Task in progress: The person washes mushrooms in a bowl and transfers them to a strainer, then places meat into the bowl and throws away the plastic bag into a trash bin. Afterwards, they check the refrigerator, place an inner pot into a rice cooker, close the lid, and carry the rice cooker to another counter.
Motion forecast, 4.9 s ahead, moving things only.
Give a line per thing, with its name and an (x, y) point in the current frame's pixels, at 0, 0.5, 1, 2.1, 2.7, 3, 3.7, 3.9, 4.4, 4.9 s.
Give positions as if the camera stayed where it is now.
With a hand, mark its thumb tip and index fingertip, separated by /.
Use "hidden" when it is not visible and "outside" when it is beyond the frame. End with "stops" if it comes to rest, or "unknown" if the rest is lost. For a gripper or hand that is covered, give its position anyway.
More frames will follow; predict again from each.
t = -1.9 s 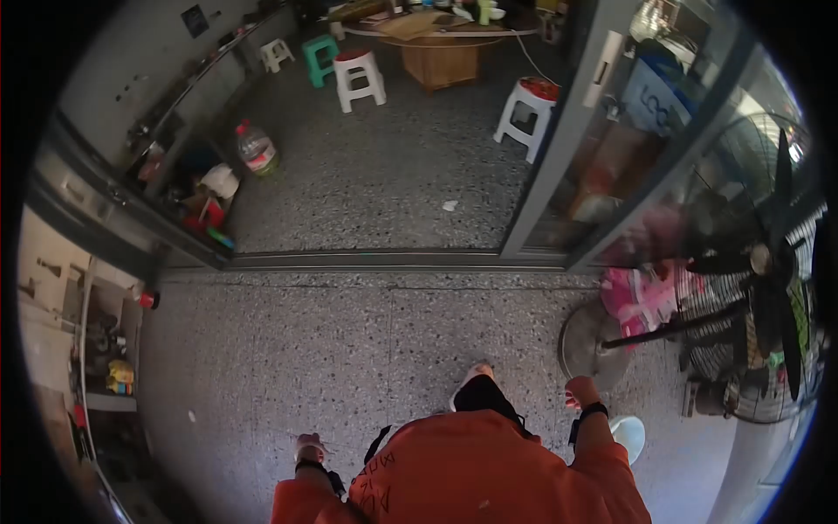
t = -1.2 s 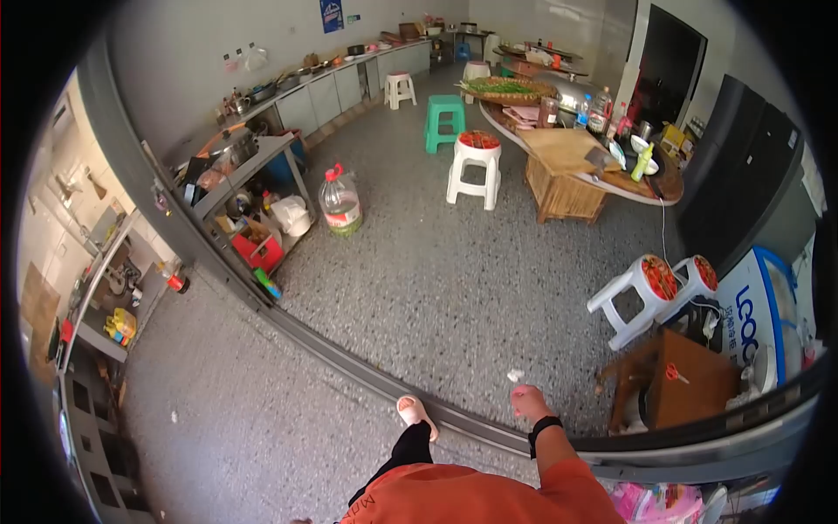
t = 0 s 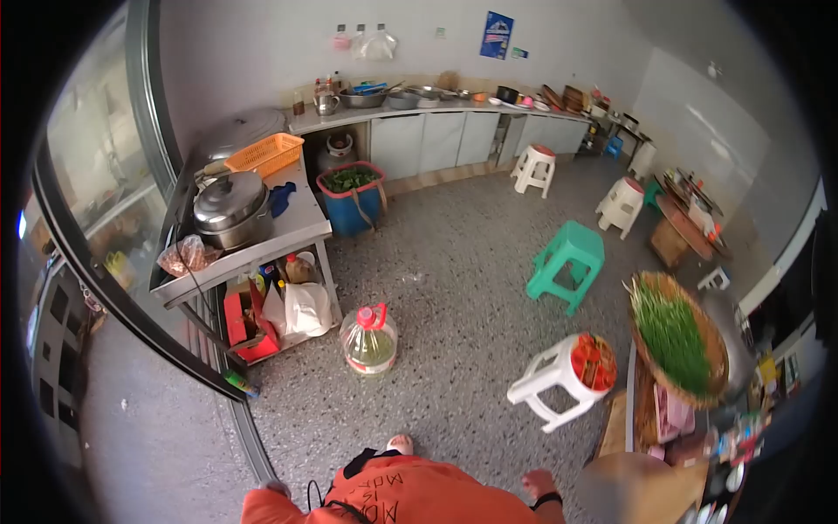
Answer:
left hand: (285, 481)/(281, 480) (424, 271)/(420, 274) (400, 269)/(399, 272) (550, 203)/(548, 205) (545, 277)/(545, 279) (561, 342)/(561, 348) outside outside outside/(704, 518) (703, 491)/(699, 490)
right hand: (525, 485)/(530, 483) (557, 372)/(561, 374) (549, 269)/(550, 269) (481, 258)/(479, 262) (444, 271)/(445, 275) (420, 321)/(420, 321) (335, 507)/(337, 509) outside outside outside

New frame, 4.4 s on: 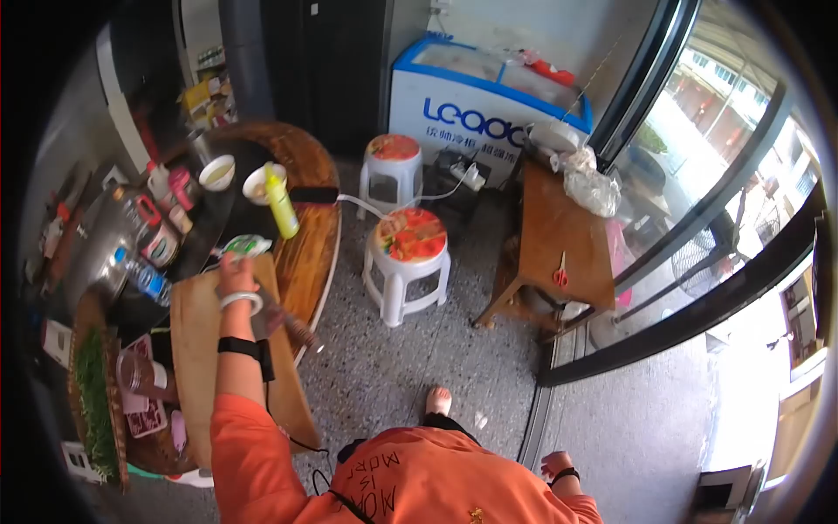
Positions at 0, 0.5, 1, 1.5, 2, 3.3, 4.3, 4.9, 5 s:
green, white and blue packet: (245, 246) (231, 260) (378, 218) (581, 267) (613, 278) (607, 284) hidden hidden hidden
red-handled scissors: (560, 274) (560, 274) (560, 274) (560, 274) (560, 274) (515, 311) hidden hidden hidden
left hand: (247, 257)/(234, 254) (214, 255)/(216, 260) (383, 205)/(379, 207) (546, 252)/(546, 243) (483, 320)/(477, 314) (481, 405)/(475, 408) outside outside outside
right hand: (538, 465)/(538, 468) (553, 395)/(553, 395) (496, 275)/(494, 257) (594, 265)/(594, 266) (617, 284)/(613, 287) (512, 309)/(514, 312) (385, 474)/(381, 470) outside outside

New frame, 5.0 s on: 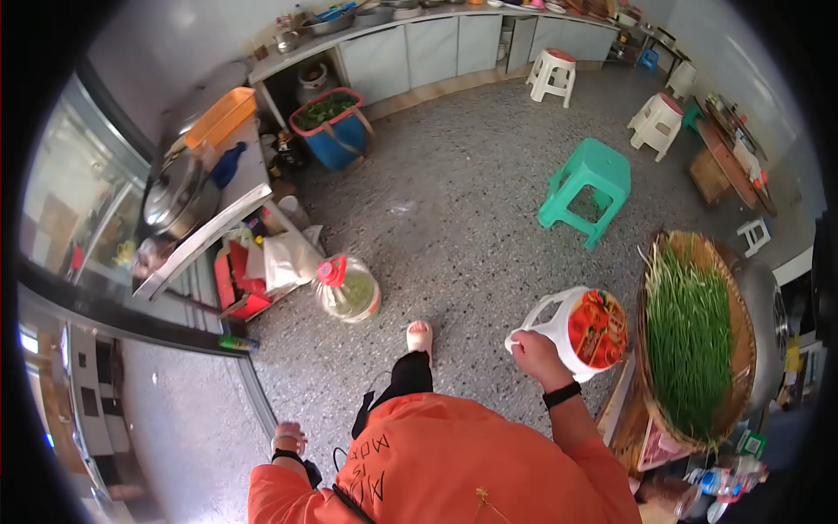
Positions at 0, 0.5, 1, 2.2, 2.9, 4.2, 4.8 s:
left hand: (301, 427)/(304, 431) (394, 179)/(397, 182) (467, 148)/(464, 150) (670, 157)/(669, 158) unknown
right hand: (516, 344)/(519, 345) (569, 241)/(567, 244) (618, 152)/(617, 154) (738, 216)/(737, 218) (783, 297)/(782, 300) (774, 454)/(773, 456) unknown

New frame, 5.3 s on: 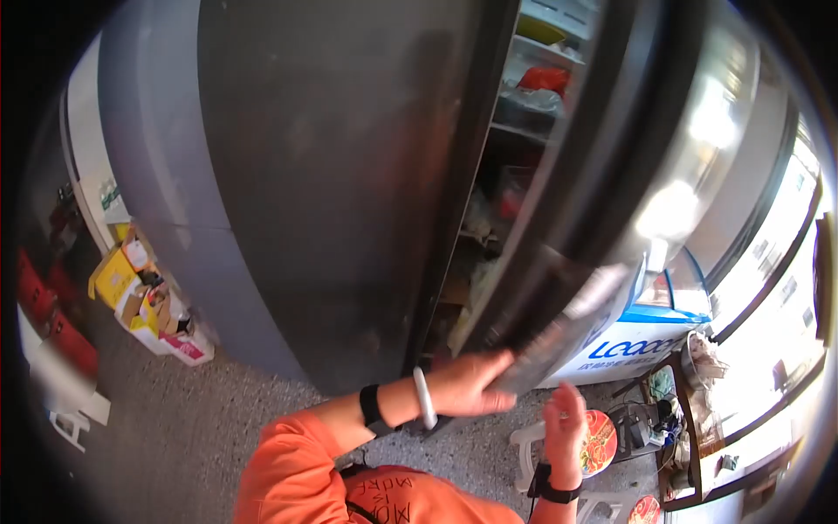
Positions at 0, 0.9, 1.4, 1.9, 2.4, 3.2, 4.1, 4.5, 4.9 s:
dark grey refrigerator door with control panel: (615, 210) (676, 339) (688, 352) (676, 404) (685, 385) (739, 342) (723, 312) (679, 367) (676, 379)
left hand: (514, 400)/(514, 364) (502, 334)/(499, 337) (531, 290)/(513, 296) (569, 320)/(564, 318) (584, 439)/(610, 402) (607, 383)/(616, 352) (586, 423)/(608, 412) (560, 455)/(612, 432) (576, 454)/(612, 444)
right hand: (553, 408)/(562, 388) (660, 482)/(663, 478) (663, 493)/(666, 491) (670, 487)/(671, 487) (669, 480)/(672, 482) (649, 488)/(657, 490) (650, 475)/(659, 479) (658, 477)/(666, 480) (665, 479)/(666, 477)

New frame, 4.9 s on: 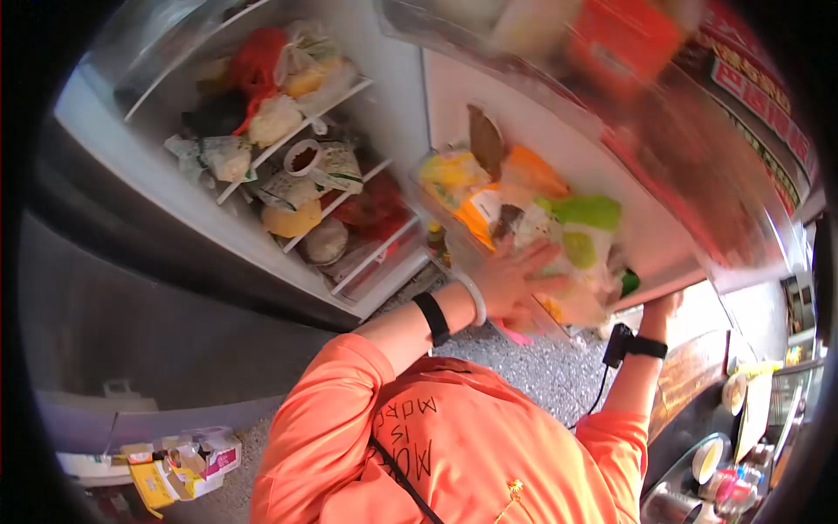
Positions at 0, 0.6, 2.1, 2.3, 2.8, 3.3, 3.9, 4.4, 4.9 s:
dark grey refrigerator door with control panel: (602, 131) (609, 122) (589, 141) (584, 135) (485, 95) (255, 272) hidden hidden hidden
clear and lime green food bag: (576, 242) (575, 245) (554, 254) (554, 254) (554, 254) hidden hidden hidden hidden
left hand: (526, 319)/(564, 281) (532, 332)/(558, 287) (442, 340)/(447, 307) (388, 372)/(384, 356) (328, 408)/(329, 410) (288, 481)/(294, 482) outside outside outside
right hand: (671, 264)/(670, 257) (671, 264)/(668, 256) (653, 305)/(661, 292) (643, 317)/(652, 300) (478, 401)/(492, 378) (290, 381)/(294, 381) (235, 518)/(234, 511) (186, 521)/(185, 517) outside

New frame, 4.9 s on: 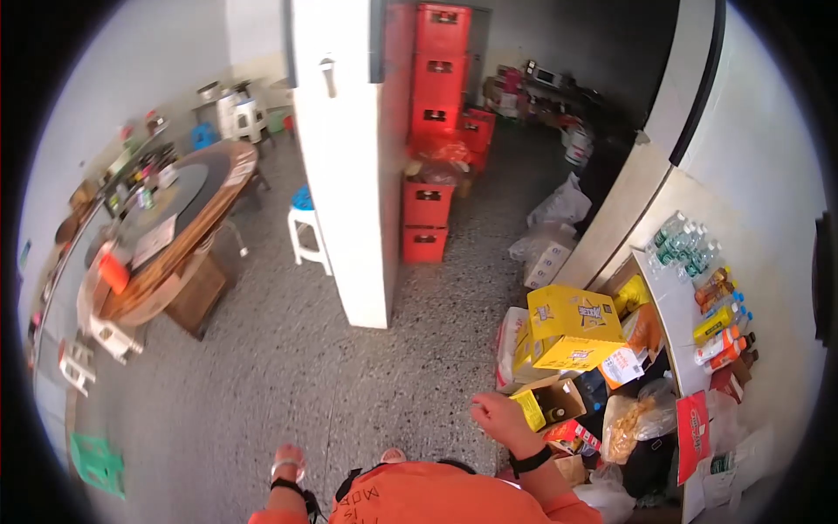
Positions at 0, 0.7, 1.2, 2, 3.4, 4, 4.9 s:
left hand: (302, 456)/(300, 456) (448, 189)/(446, 187) (510, 137)/(508, 139) (556, 116)/(556, 116) (649, 105)/(656, 101) (641, 247)/(648, 251) unknown
right hand: (477, 411)/(478, 402) (518, 180)/(518, 178) (561, 161)/(562, 161) (635, 125)/(638, 125) (495, 165)/(489, 169) (437, 283)/(430, 284) unknown

